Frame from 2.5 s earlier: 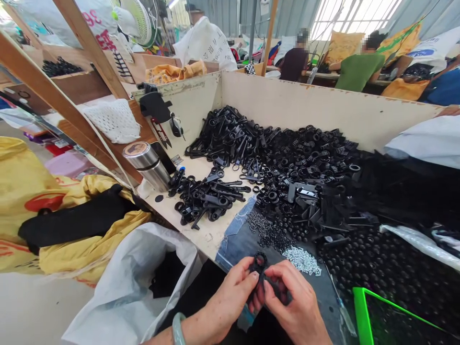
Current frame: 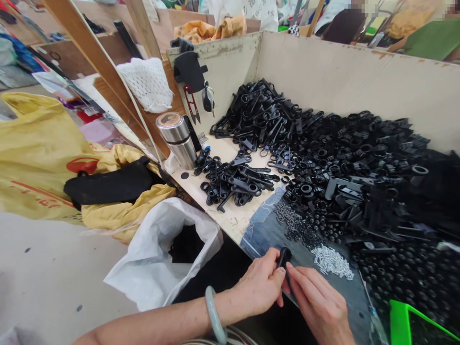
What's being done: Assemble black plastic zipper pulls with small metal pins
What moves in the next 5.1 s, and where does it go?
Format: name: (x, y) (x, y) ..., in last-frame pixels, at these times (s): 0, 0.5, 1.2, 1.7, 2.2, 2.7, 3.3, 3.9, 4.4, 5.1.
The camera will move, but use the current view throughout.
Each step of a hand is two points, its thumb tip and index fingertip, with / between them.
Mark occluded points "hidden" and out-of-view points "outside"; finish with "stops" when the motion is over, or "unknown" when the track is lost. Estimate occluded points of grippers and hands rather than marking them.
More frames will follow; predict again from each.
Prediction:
left hand: (282, 270)/(287, 270) (282, 270)/(287, 268) (281, 273)/(286, 269) (282, 271)/(287, 269) (282, 273)/(286, 269) (288, 275)/(286, 267) (287, 270)/(286, 267) (293, 265)/(287, 265) stops
right hand: (295, 279)/(284, 267) (295, 276)/(286, 268) (294, 274)/(287, 269) (294, 274)/(287, 267) (293, 272)/(287, 270) (292, 276)/(284, 271) (305, 294)/(282, 268) (305, 277)/(290, 266) (299, 277)/(289, 270) (305, 288)/(290, 272)

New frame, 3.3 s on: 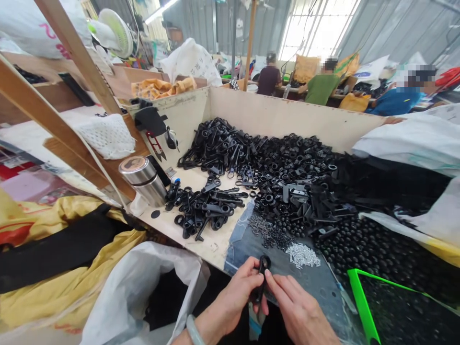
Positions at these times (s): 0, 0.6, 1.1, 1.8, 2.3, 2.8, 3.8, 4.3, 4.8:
left hand: (267, 275)/(267, 274) (271, 269)/(269, 272) (271, 271)/(269, 274) (271, 269)/(269, 276) (273, 262)/(270, 271) (271, 263)/(269, 272) stops
right hand: (286, 293)/(264, 276) (282, 276)/(269, 271) (277, 278)/(269, 275) (283, 287)/(270, 277) (339, 272)/(338, 269) (345, 280)/(340, 266) unknown

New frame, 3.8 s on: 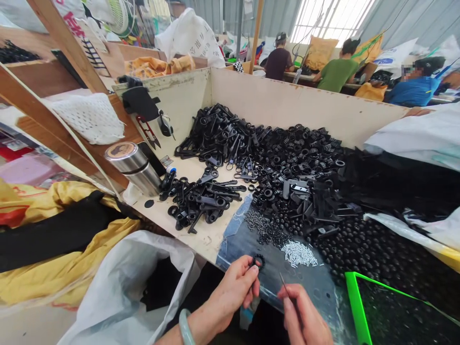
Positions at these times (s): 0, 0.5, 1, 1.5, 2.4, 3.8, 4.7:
left hand: (262, 261)/(261, 269) (262, 261)/(261, 269) (261, 263)/(261, 271) (259, 264)/(262, 271) (261, 265)/(262, 272) (266, 263)/(261, 270) (260, 276)/(262, 269)

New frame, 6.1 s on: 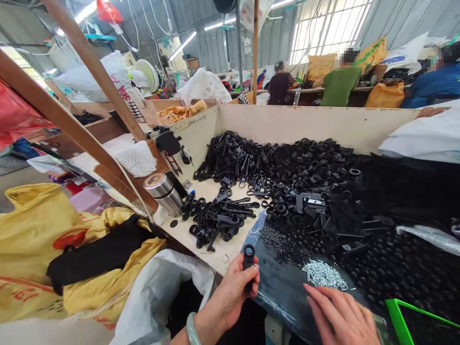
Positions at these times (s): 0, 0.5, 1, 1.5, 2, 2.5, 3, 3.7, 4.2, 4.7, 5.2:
black plastic zipper pull with ring end: (248, 265) (246, 266) (243, 261) (266, 259) (262, 256) (263, 270) (262, 273) (263, 274) (263, 272) (263, 270) (265, 275)
left hand: (262, 266)/(258, 261) (257, 268)/(255, 264) (257, 263)/(255, 266) (267, 264)/(266, 272) (278, 259)/(274, 266) (278, 272)/(274, 277) (277, 274)/(275, 281) (279, 275)/(275, 281) unknown

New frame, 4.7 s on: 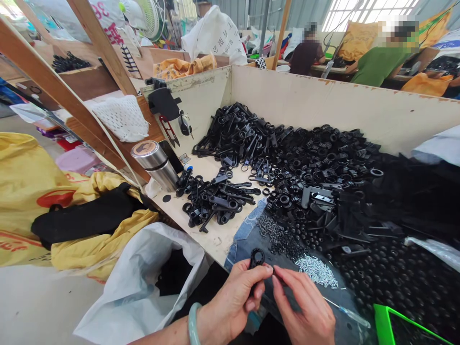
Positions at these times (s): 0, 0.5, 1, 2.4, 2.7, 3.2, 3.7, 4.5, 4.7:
black plastic zipper pull with ring end: (256, 262) (257, 268) (260, 270) (265, 286) (264, 284) (264, 283) (264, 281) stops
tiny metal spring pin: (273, 269) (275, 276) (277, 281) hidden hidden hidden hidden hidden hidden
left hand: (272, 267)/(259, 272) (275, 274)/(269, 277) (277, 279)/(269, 280) (268, 300)/(270, 293) (265, 300)/(267, 293) (263, 301)/(266, 293) (263, 298)/(263, 291) (264, 308)/(264, 273) (271, 304)/(269, 275)
right hand: (277, 283)/(273, 271) (280, 287)/(274, 277) (283, 293)/(277, 284) (281, 300)/(270, 290) (278, 305)/(265, 292) (277, 309)/(267, 294) (273, 297)/(267, 295) (270, 309)/(259, 295) (274, 305)/(266, 295)

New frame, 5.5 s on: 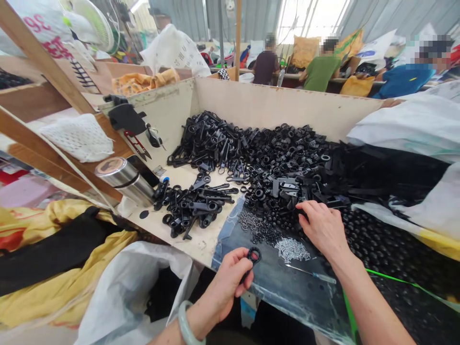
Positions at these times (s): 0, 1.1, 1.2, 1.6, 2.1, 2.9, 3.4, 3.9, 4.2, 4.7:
black plastic zipper pull with ring end: (251, 262) (237, 258) (237, 255) (243, 254) (248, 257) (252, 270) (254, 272) (254, 272) (260, 263) (257, 250)
flat black plastic lever piece: hidden (301, 210) (303, 204) (249, 263) (252, 269) (250, 289) (254, 288) (250, 284) (247, 270) (247, 258)
left hand: (255, 262)/(255, 261) (235, 252)/(245, 249) (237, 255)/(246, 247) (244, 262)/(249, 244) (252, 255)/(253, 253) (255, 265)/(260, 258) (257, 278)/(256, 250) (252, 285)/(243, 240) (255, 270)/(251, 246) (254, 258)/(256, 265)
right hand: (303, 213)/(297, 208) (303, 211)/(300, 209) (302, 216)/(301, 213) (251, 271)/(249, 259) (251, 270)/(251, 262) (253, 269)/(252, 257) (253, 271)/(252, 255) (249, 274)/(241, 271) (259, 265)/(254, 254) (256, 249)/(249, 243)

